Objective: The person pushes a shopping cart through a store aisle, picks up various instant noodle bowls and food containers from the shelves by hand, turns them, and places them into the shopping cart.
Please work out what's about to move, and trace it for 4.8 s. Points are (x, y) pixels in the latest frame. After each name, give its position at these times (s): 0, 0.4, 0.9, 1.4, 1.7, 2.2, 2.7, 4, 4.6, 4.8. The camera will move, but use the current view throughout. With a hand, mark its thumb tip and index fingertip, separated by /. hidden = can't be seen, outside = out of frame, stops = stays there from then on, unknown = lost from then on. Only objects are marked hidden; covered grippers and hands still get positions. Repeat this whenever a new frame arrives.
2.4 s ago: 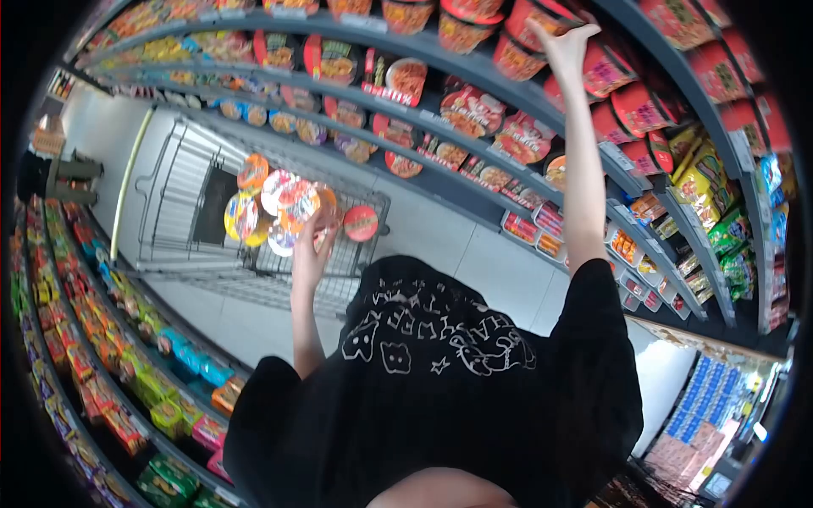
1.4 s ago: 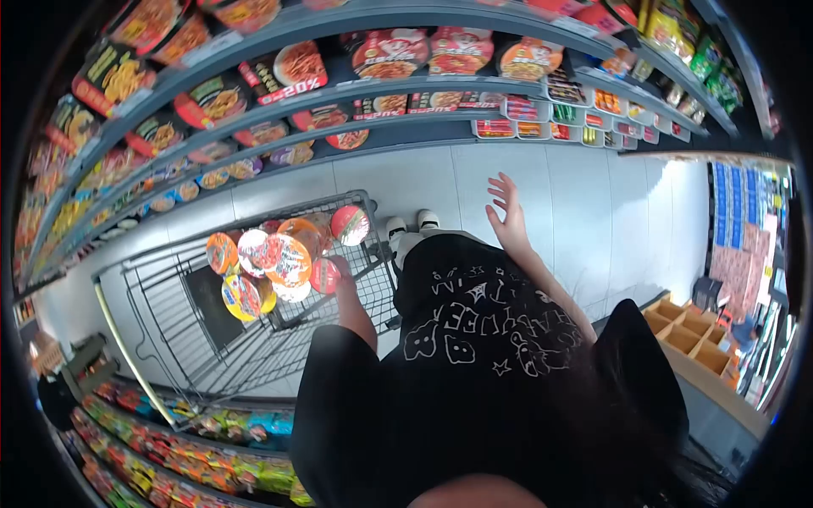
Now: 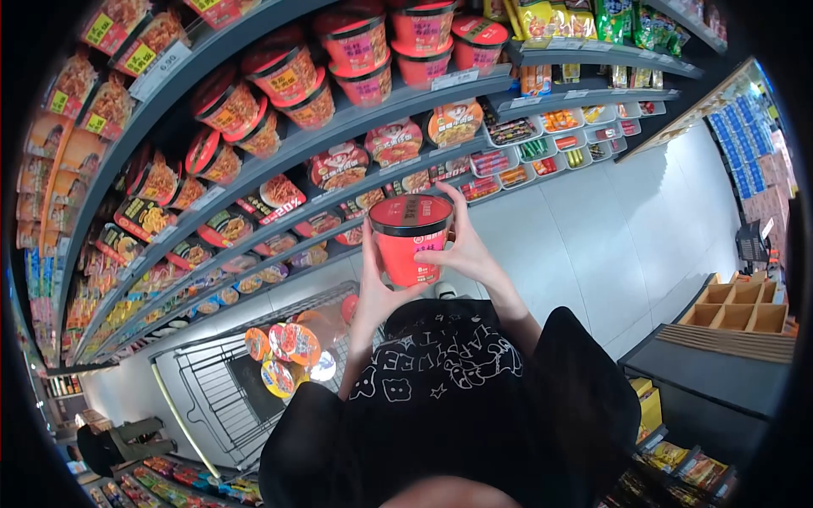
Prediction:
red cup with pink label: (410, 237) (504, 11) (484, 16) stops
red cup with yellow label: (351, 307) (351, 307) (351, 307) (351, 307) (352, 308) (311, 344) (313, 273) (339, 253) (164, 158) (182, 145)
left hand: (424, 282)/(367, 221) (411, 288)/(402, 254) (371, 302)/(362, 283) (365, 326)/(369, 326) (365, 313)/(371, 316) (323, 361)/(325, 361) (276, 291)/(281, 268) (357, 282)/(294, 242) (189, 158)/(140, 164) (204, 146)/(156, 154)
right hand: (422, 251)/(441, 186) (487, 21)/outside (475, 15)/outside (477, 291)/(476, 287) (455, 278)/(456, 278) (373, 285)/(365, 272) (355, 257)/(334, 252) (378, 233)/(359, 214) (222, 123)/(198, 103) (233, 108)/(205, 95)

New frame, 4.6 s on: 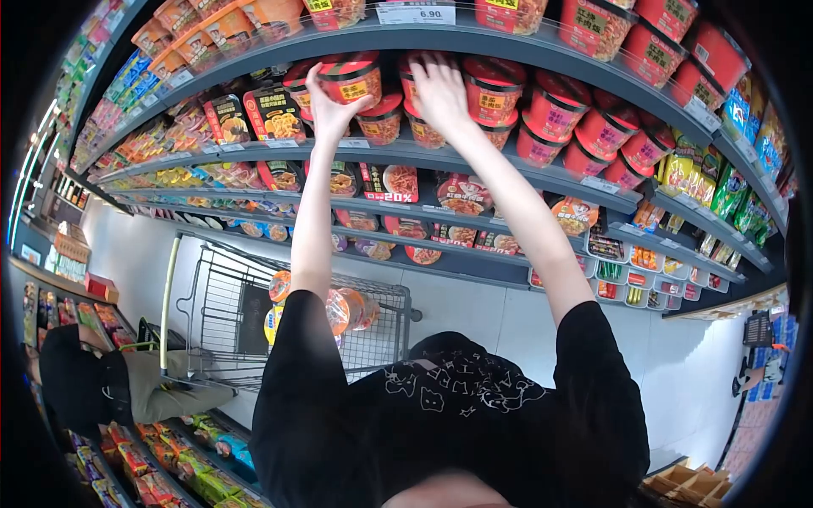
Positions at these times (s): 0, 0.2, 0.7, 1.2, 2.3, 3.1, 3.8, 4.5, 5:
metal shopping cart with yellow handle: (282, 317) (282, 317) (282, 317) (291, 329) (371, 373) (419, 383) (418, 389) (422, 390) (419, 378)
red cup with yellow label: (351, 80) (368, 83) (370, 95) stops
left hand: (372, 98)/(322, 67) (385, 99)/(336, 71) (375, 124)/(335, 98) (406, 382)/(400, 376) (485, 405)/(475, 385) (302, 385)/(298, 376) (328, 346)/(333, 338) (330, 346)/(335, 337) (320, 387)/(317, 383)
right hand: (420, 93)/(414, 61) (433, 88)/(421, 60) (422, 148)/(423, 104) (403, 377)/(387, 354) (474, 396)/(485, 389) (503, 426)/(535, 434) (510, 428)/(542, 432) (513, 422)/(543, 428) (517, 413)/(529, 406)

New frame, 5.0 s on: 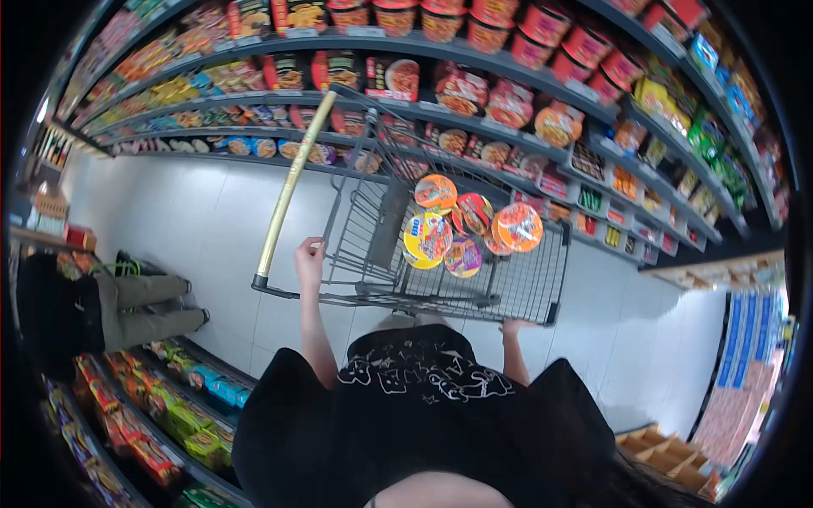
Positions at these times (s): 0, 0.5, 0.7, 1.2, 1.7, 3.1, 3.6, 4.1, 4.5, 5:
metal shopping cart with yellow handle: (426, 241) (380, 228) (347, 214) (272, 188) (236, 174) (134, 164) (117, 163) (92, 163) (102, 167) (91, 165)
left hand: (324, 242)/(321, 240) (287, 228)/(284, 228) (269, 214)/(267, 215) (222, 185)/(220, 188) (194, 176)/(194, 183) (121, 172)/(121, 170) (106, 171)/(108, 170) (97, 170)/(99, 167) (87, 174)/(85, 170) (101, 190)/(102, 188)
right hand: (510, 315)/(521, 311) (475, 308)/(490, 310) (457, 301)/(476, 301) (388, 276)/(418, 279) (341, 293)/(355, 272) (184, 236)/(193, 230) (153, 225)/(159, 220) (120, 197)/(129, 203) (116, 187)/(119, 181) (107, 186)/(110, 185)

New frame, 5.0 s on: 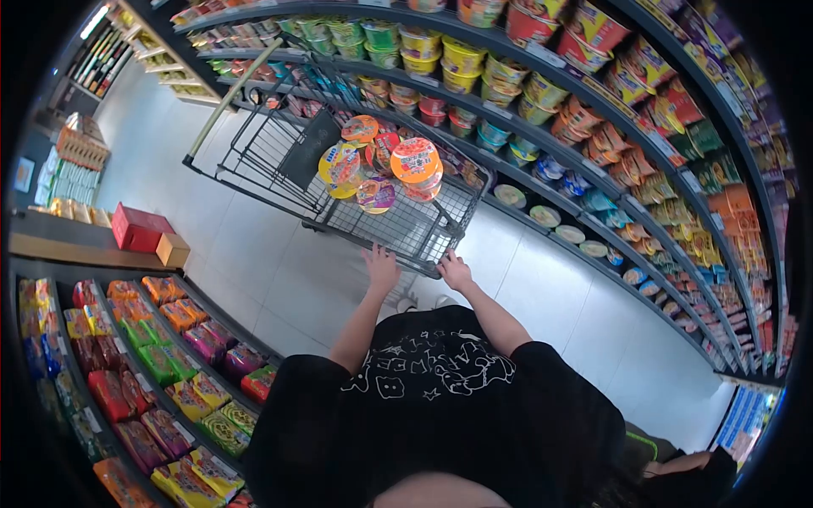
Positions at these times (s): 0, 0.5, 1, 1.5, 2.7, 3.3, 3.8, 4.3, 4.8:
metal shopping cart with yellow handle: (349, 171) (282, 141) (249, 136) (228, 143) (217, 132) stops
orange noodle bowl: (415, 161) (415, 161) (415, 161) (260, 131) outside outside outside stops
orange noodle bowl: (422, 179) (422, 179) (422, 179) (422, 179) (422, 179) (422, 179) (422, 179) (280, 155) (273, 132)
left hand: (398, 268)/(391, 256) (374, 225)/(360, 216) (318, 190)/(315, 195) (300, 194)/(295, 206) outside outside (300, 116)/(301, 113) (272, 148)/(278, 151) (254, 116)/(258, 120)
right hand: (436, 269)/(440, 265) (379, 219)/(371, 203) (343, 139)/(342, 131) (269, 139)/(283, 127) outside outside (329, 81)/(324, 68) (303, 117)/(299, 108) (289, 94)/(283, 69)

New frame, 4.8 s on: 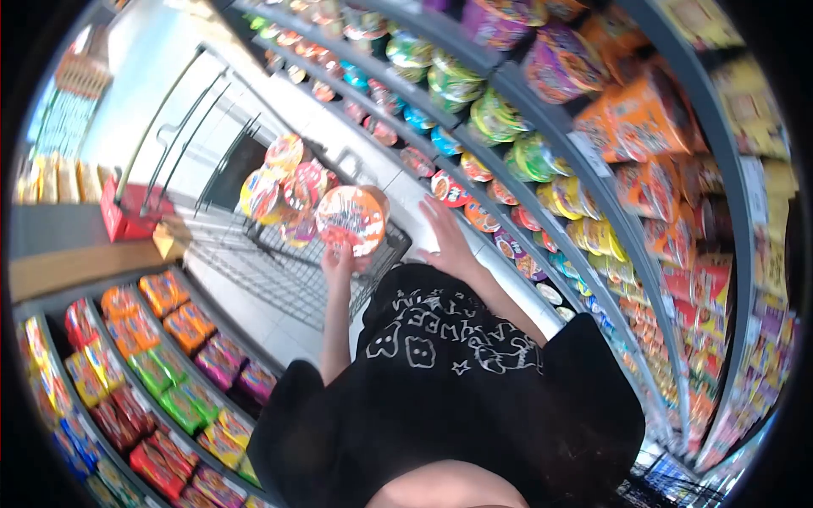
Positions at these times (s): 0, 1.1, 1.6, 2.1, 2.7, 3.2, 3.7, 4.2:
orange noodle bowl: (351, 220) (693, 203) (697, 211) (603, 256) (429, 243) (395, 225) (360, 223) (406, 221)
left hand: (347, 242)/(347, 239) (665, 223)/(679, 179) (636, 219)/(652, 208) (560, 290)/(565, 212) (442, 287)/(395, 231) (408, 275)/(364, 214) (375, 270)/(352, 221) (408, 264)/(384, 211)
right hand: (420, 252)/(421, 206) (694, 209)/(699, 200) (692, 210)/(722, 221) (579, 283)/(634, 250) (441, 281)/(468, 205) (406, 261)/(438, 187) (402, 244)/(408, 178) (437, 238)/(458, 184)

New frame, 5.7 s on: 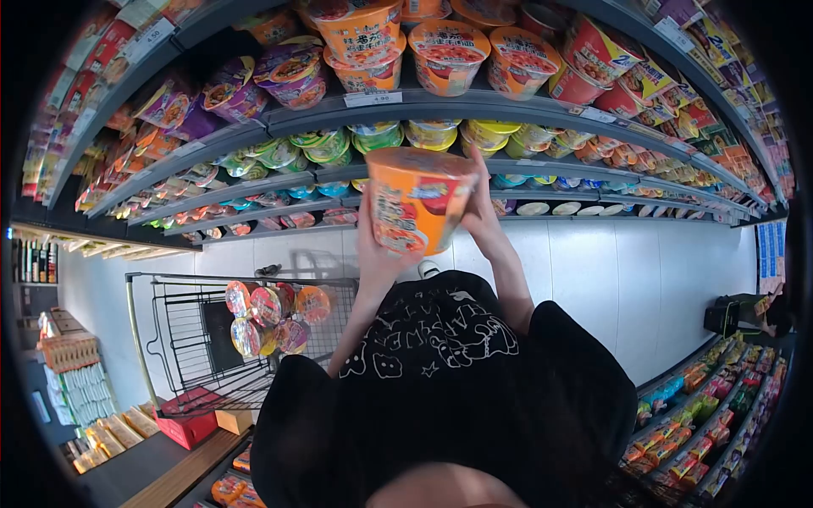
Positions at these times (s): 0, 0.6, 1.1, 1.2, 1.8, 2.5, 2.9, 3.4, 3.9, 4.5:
orange noodle bowl: (356, 23) (356, 23) (356, 23) (356, 23) (359, 25) (350, 28) (365, 28) (349, 39) stops
orange noodle bowl: (419, 199) (458, 22) (453, 18) (453, 17) (456, 20) (463, 20) (450, 27) (435, 34) stops
left hand: (422, 249)/(368, 185) (409, 242)/(387, 205) (393, 242)/(382, 213) (367, 201)/(360, 173) (358, 14)/outside (327, 34)/(325, 11) (372, 28)/(343, 14) (347, 251)/(333, 238) (330, 319)/(335, 320) (317, 313)/(321, 315)
right hand: (459, 210)/(469, 153) (439, 34)/(499, 1) (472, 33)/outside (486, 23)/outside (458, 11)/outside (483, 15)/(475, 5) (459, 17)/(448, 4) (367, 205)/(354, 195) (361, 329)/(353, 322) (356, 324)/(338, 312)

